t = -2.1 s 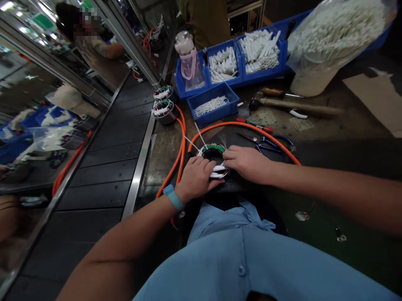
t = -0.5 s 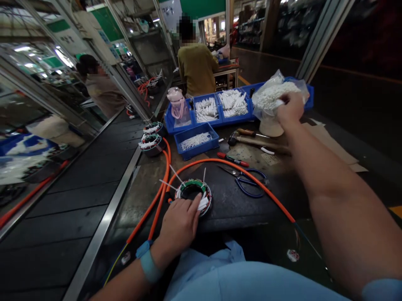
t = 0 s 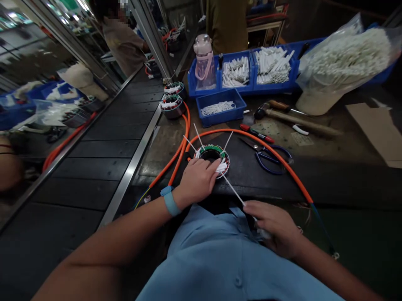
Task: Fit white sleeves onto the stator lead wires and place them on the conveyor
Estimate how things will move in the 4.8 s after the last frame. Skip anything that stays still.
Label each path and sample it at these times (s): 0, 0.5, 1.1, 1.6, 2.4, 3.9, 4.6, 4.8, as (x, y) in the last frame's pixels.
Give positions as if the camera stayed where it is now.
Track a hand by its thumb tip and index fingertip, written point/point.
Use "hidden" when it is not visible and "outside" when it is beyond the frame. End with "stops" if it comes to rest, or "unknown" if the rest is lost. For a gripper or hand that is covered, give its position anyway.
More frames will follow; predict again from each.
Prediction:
white cable tie: (234, 191) (231, 196) (231, 198) (218, 173) (219, 175) (213, 165) (220, 152) (220, 152)
left hand: (218, 174)/(220, 161) (217, 174)/(221, 161) (218, 175)/(221, 160) (216, 173)/(216, 151) (216, 174)/(224, 168) (220, 181)/(213, 170) (211, 178)/(218, 159) (224, 175)/(230, 161)
right hand: (262, 233)/(254, 231) (254, 232)/(248, 231) (252, 238)/(248, 235) (220, 176)/(222, 174) (219, 183)/(228, 176) (220, 168)/(219, 169) (230, 151)/(226, 148) (323, 90)/(325, 79)

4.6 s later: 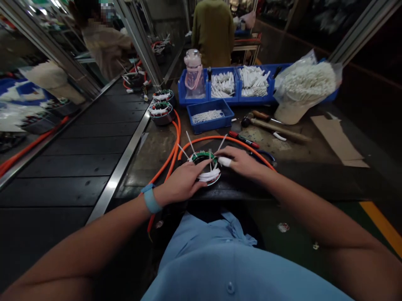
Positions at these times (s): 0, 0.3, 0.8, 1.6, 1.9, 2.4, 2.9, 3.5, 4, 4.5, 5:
stator with white sleeves and orange cable: (204, 168) (211, 166) (210, 164) (212, 167) stops
white cable tie: hidden hidden hidden (233, 198) (228, 194) (222, 185) (219, 180) (222, 187) (222, 186) (221, 184) (219, 178)
left hand: (207, 183)/(213, 164) (219, 180)/(224, 165) (220, 179)/(222, 161) (216, 182)/(215, 161) (216, 182)/(214, 157) (218, 182)/(221, 173) (215, 181)/(221, 173) (218, 183)/(216, 159) (218, 182)/(221, 172) (218, 182)/(221, 172) (215, 183)/(221, 171)
right hand: (223, 156)/(219, 154) (294, 104)/(295, 96) unknown

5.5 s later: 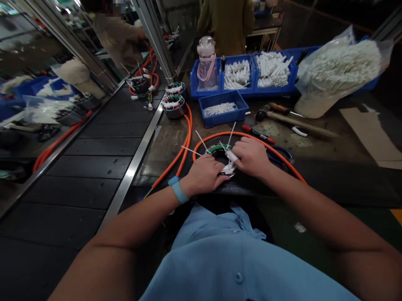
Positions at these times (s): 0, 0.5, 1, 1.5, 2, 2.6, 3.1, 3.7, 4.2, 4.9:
white cable tie: hidden hidden hidden hidden hidden (243, 199) (234, 204) (225, 183) stops
left hand: (230, 179)/(220, 173) (234, 182)/(223, 171) (223, 173)/(216, 173) (225, 173)/(225, 172) (226, 176)/(226, 169) (225, 174)/(230, 159) (223, 175)/(231, 159) (224, 176)/(231, 174) (223, 176)/(231, 174) (223, 176)/(229, 168)
right hand: (229, 155)/(232, 158) (227, 157)/(228, 161) (229, 151)/(229, 159) (327, 82)/(333, 77) (322, 91)/(337, 79) (266, 240)/(262, 236) (250, 243)/(246, 242) (227, 193)/(234, 185) (227, 191)/(236, 185) (226, 187)/(234, 190)

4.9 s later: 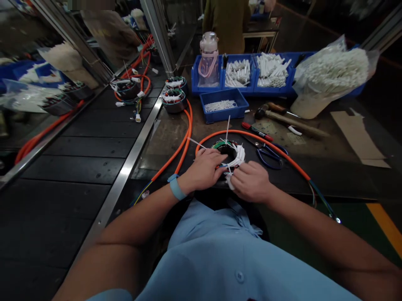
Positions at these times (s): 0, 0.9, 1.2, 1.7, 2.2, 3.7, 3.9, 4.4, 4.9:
stator with white sleeves and orange cable: (227, 157) (227, 158) (226, 157) (224, 161) (221, 161) stops
blue-handled scissors: (266, 152) (266, 152) (266, 152) (263, 153) (263, 157) (255, 159) (257, 156) (237, 149) (236, 153)
white cable tie: (229, 171) (226, 174) (225, 169) (224, 160) (224, 160) (224, 160) (224, 160) hidden hidden
bunch of white cable tie offcuts: hidden hidden hidden hidden hidden (232, 134) (193, 122) (197, 129) (195, 140)
left hand: (226, 169)/(231, 161) (225, 168)/(225, 167) (226, 171)/(225, 170) (228, 177)/(227, 161) (223, 177)/(224, 160) (233, 138)/(234, 138) (199, 124)/(196, 113) (198, 127)/(200, 129) (199, 139)/(202, 141)
right hand: (228, 179)/(236, 182) (229, 168)/(231, 171) (225, 156)/(227, 159) (276, 160)/(265, 149) (270, 164)/(267, 146) (255, 159)/(252, 153) (258, 156)/(252, 147) (242, 147)/(236, 144) (238, 149)/(234, 148)

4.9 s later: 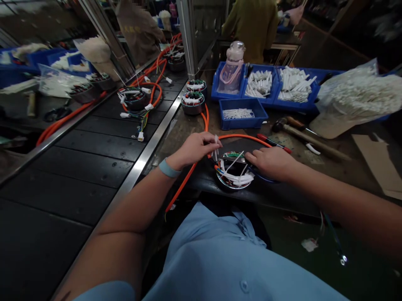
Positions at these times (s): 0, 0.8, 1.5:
blue-handled scissors: (252, 164) (267, 182) (260, 177)
bunch of white cable tie offcuts: (216, 146) (240, 169) (214, 164)
left hand: (220, 146)/(222, 148) (247, 171)/(243, 176) (224, 158)/(221, 167)
right hand: (255, 161)/(250, 158) (278, 180)/(268, 176) (270, 180)/(262, 176)

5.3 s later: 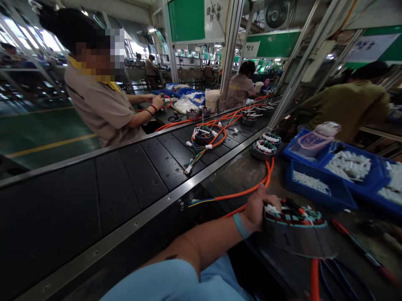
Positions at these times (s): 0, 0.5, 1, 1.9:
stator with white sleeves and orange cable: (296, 227) (284, 219) (288, 225) (292, 223)
blue-handled scissors: (333, 272) (333, 272) (328, 248) (333, 227)
left hand: (256, 181)/(277, 213) (261, 190)/(270, 209) (303, 253)/(295, 237) (307, 247)/(305, 235)

